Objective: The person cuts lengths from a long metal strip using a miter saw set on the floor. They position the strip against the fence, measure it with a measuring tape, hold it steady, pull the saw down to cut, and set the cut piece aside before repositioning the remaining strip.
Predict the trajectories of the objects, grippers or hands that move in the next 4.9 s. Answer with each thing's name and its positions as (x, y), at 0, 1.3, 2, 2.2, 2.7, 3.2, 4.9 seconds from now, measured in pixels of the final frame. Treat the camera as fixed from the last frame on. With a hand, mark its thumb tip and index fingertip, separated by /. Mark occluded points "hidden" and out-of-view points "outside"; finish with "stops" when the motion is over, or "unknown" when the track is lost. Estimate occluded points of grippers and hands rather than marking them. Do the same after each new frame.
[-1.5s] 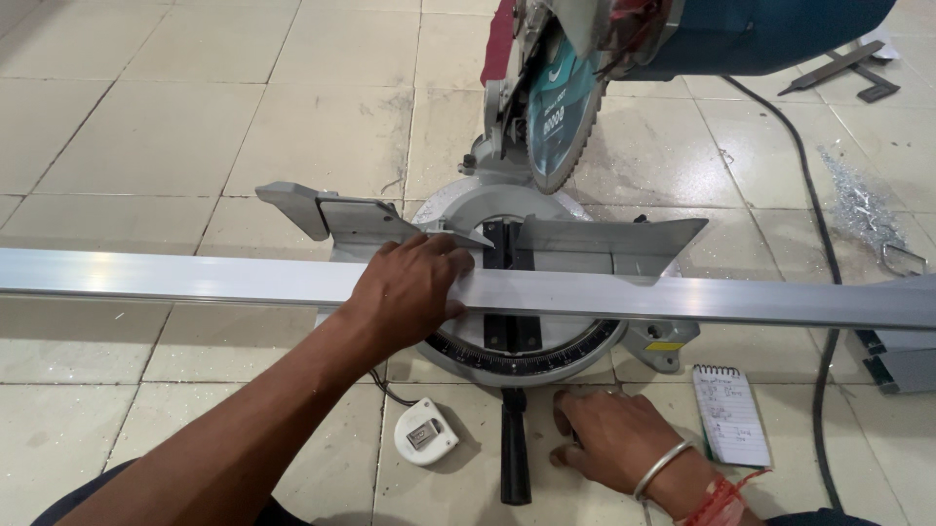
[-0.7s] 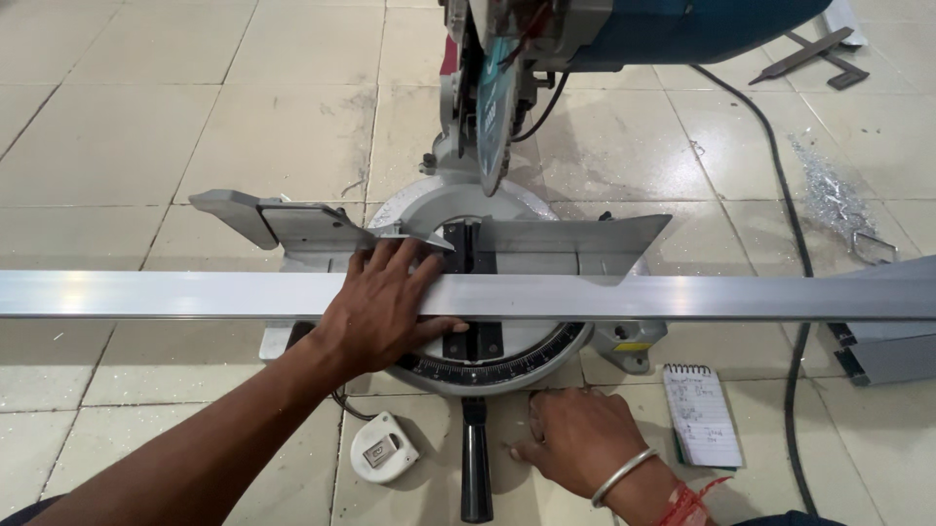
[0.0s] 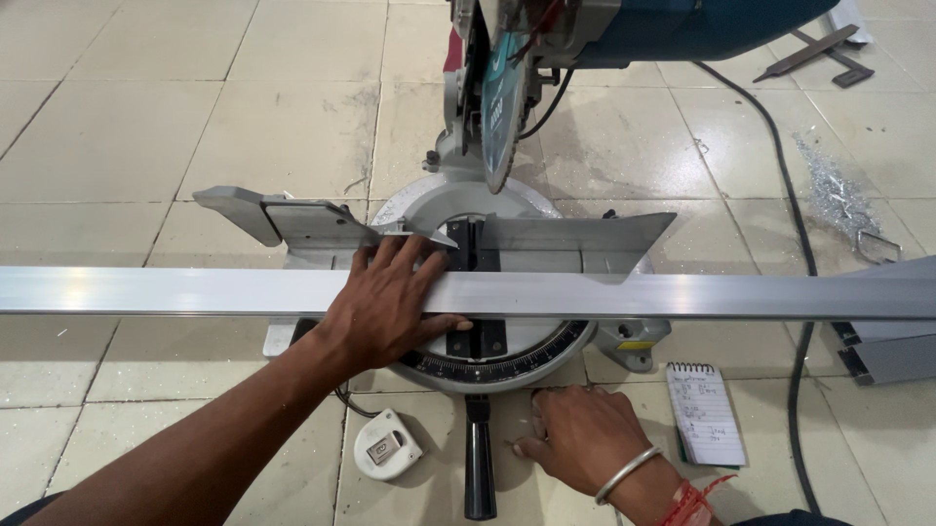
long aluminium strip: (490, 294) (489, 290) (484, 293) (472, 292) (462, 289) (455, 261) (446, 255)
blue miter saw head: (588, 29) (588, 29) (588, 29) (588, 29) (588, 29) (588, 29) outside
left hand: (468, 322)/(439, 259) (472, 318)/(440, 257) (468, 323)/(442, 261) (455, 324)/(437, 259) (387, 317)/(398, 266) (350, 287)/(370, 257) (358, 280)/(379, 250)
right hand: (521, 451)/(554, 439) (524, 449)/(556, 439) (532, 465)/(555, 434) (545, 443)/(564, 421) (617, 314)/(640, 267) (576, 288)/(601, 245) outside

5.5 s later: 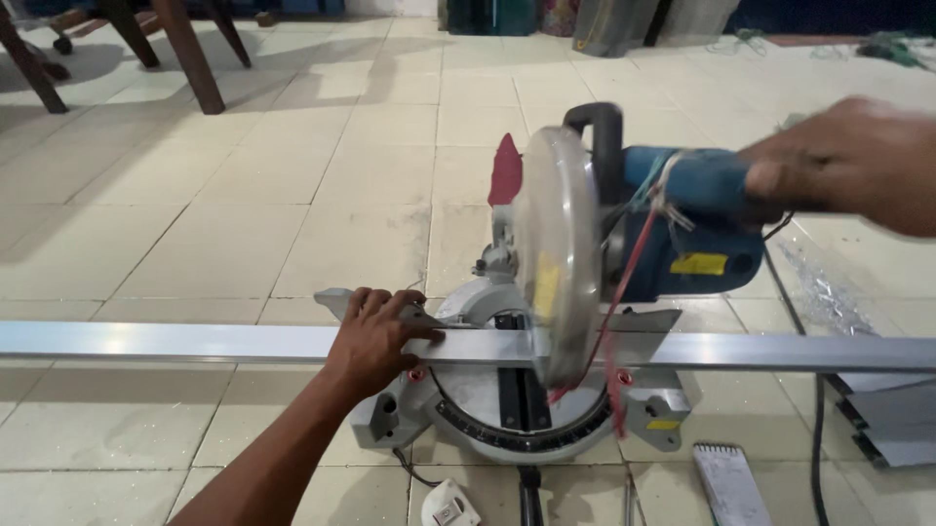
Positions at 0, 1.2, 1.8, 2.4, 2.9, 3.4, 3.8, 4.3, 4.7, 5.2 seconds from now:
long aluminium strip: (497, 348) (564, 352) (557, 354) (556, 353) (559, 352) (558, 354) (558, 355) (556, 354) (557, 356) (570, 357)
blue miter saw head: (629, 226) (635, 269) stops
left hand: (420, 365)/(440, 338) (338, 358)/(323, 322) (336, 363)/(325, 320) (339, 359)/(323, 329) (337, 362)/(340, 325) (340, 364)/(337, 325) (334, 364)/(325, 324) (337, 362)/(332, 327) (335, 360)/(326, 323) (433, 365)/(444, 335)
right hand: (721, 174)/(735, 170) (671, 330)/(701, 262) (665, 324)/(717, 273) (668, 327)/(716, 272) (670, 329)/(706, 261) (674, 331)/(718, 277) (669, 333)/(719, 279) (665, 330)/(722, 286) (675, 335)/(712, 270) (677, 339)/(721, 300)

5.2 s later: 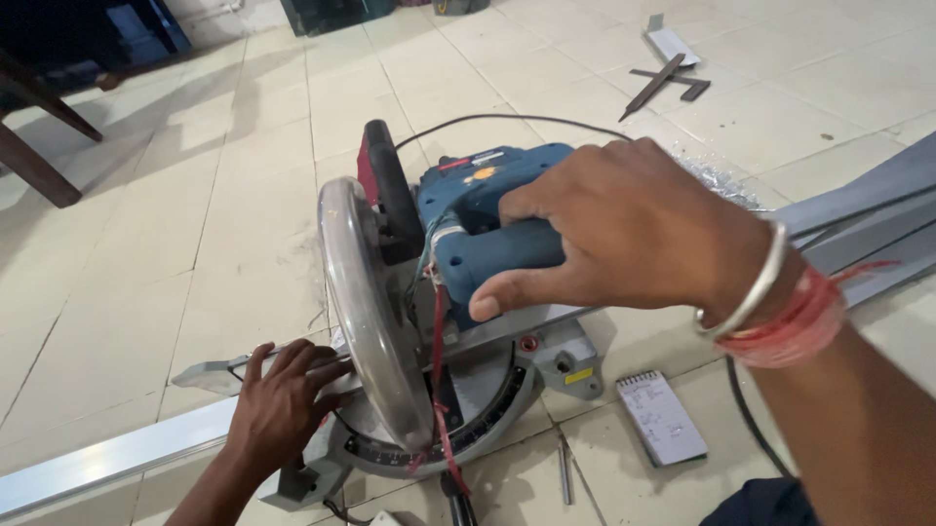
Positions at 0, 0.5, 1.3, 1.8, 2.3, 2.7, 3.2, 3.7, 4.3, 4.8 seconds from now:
long aluminium strip: (483, 335) (470, 332) (474, 330) (482, 330) (481, 332) (478, 339) (368, 375) (466, 332) (591, 289) (591, 289)
blue miter saw head: (442, 248) (430, 227) (427, 227) (438, 248) (439, 254) (449, 261) (462, 290) (440, 232) (402, 97) (401, 101)
left hand: (342, 395)/(348, 359) (342, 395)/(348, 359) (341, 397)/(350, 361) (343, 394)/(347, 360) (343, 392)/(350, 361) (343, 392)/(356, 356) (343, 393)/(357, 353) (352, 392)/(364, 351) stops
right hand: (491, 316)/(550, 250) (472, 226)/(532, 209) (452, 236)/(541, 206) (473, 302)/(537, 260) (481, 311)/(560, 272) (489, 330)/(544, 275) (510, 397)/(542, 310) (495, 287)/(539, 209) (458, 23)/outside (615, 248)/(613, 198)

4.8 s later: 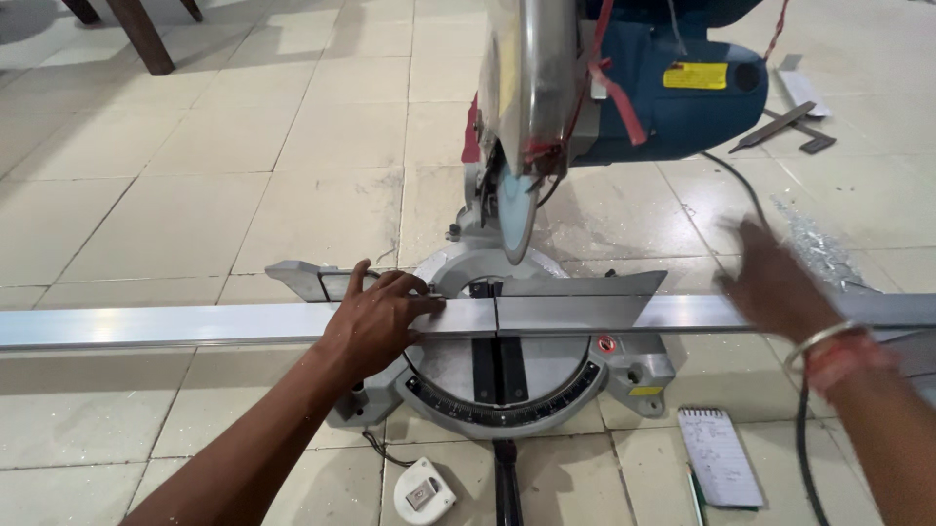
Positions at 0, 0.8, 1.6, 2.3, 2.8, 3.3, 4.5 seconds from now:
long aluminium strip: (702, 313) (714, 370) (686, 416) (776, 382) stops
aluminium strip piece: (246, 323) (181, 365) (201, 333) stops
white tape measure: (423, 492) (423, 492) (426, 469) (482, 500) outside (384, 434) (362, 409)
left hand: (421, 338)/(442, 307) (382, 375)/(414, 330) (426, 484)/(412, 466) outside outside/(552, 520) (412, 443)/(404, 453) (412, 403)/(386, 421)
right hand: (716, 279)/(729, 229) (725, 385)/(712, 341) (615, 431)/(586, 364) outside/(558, 480) (641, 502)/(654, 492) (930, 372)/(915, 387) (808, 377)/(809, 359)

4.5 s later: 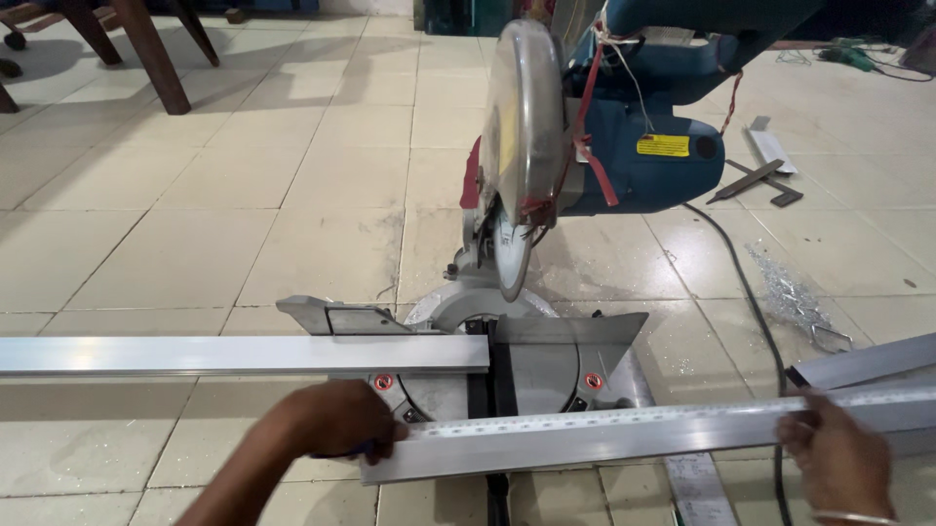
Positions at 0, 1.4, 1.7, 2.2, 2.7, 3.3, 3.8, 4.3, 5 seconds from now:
white tape measure: (358, 443) (438, 470) (311, 485) (332, 469) (468, 477) (434, 492) (409, 481) (377, 492) (412, 469)
left hand: (408, 438)/(381, 456) (484, 448)/(449, 476) (366, 464)/(335, 499) (374, 453)/(340, 481) (500, 478)/(501, 478) (470, 494)/(482, 494) (433, 477)/(409, 493) (410, 491)/(373, 503) (461, 453)/(434, 485)
right hand: (786, 419)/(786, 401) (839, 401)/(828, 404) (926, 419)/(920, 418) (906, 400)/(905, 411) (861, 403)/(862, 401) (922, 401)/(928, 403) outside (926, 440)/(906, 408) (611, 417)/(602, 434)

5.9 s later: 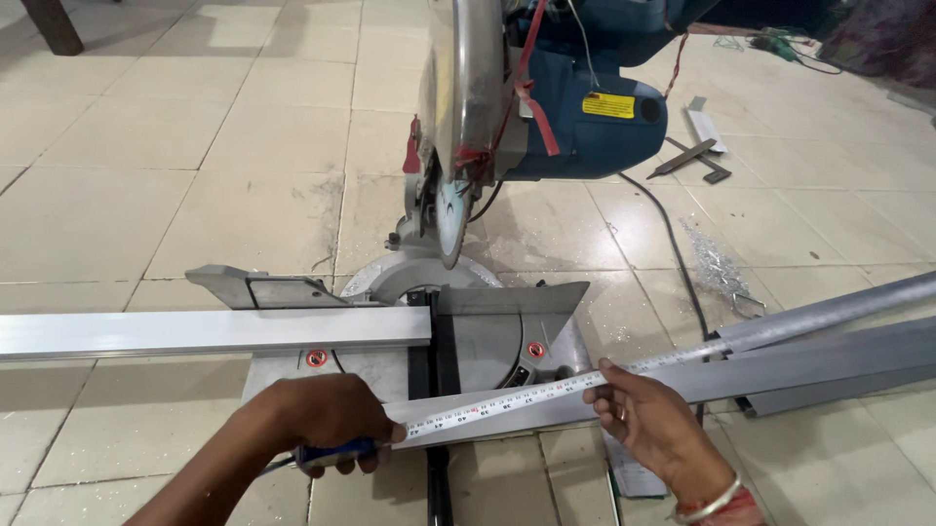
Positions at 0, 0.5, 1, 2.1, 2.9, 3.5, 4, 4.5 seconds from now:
white tape measure: (344, 447) (231, 459) (251, 446) (446, 468) (378, 480) (411, 478) (415, 477) (407, 479)
left hand: (400, 429)/(373, 457) (297, 435)/(268, 474) (318, 431)/(276, 464) (461, 476)/(476, 473) (414, 476)/(425, 473) (442, 495)/(467, 486) (418, 486)/(435, 479) (413, 489)/(428, 474)
right hand: (610, 366)/(601, 380) (791, 360)/(782, 370) (792, 364)/(788, 365) (795, 362)/(828, 354) (905, 352)/(905, 353) (918, 349)/(919, 354) (907, 357)/(907, 360) (898, 367)/(895, 372)

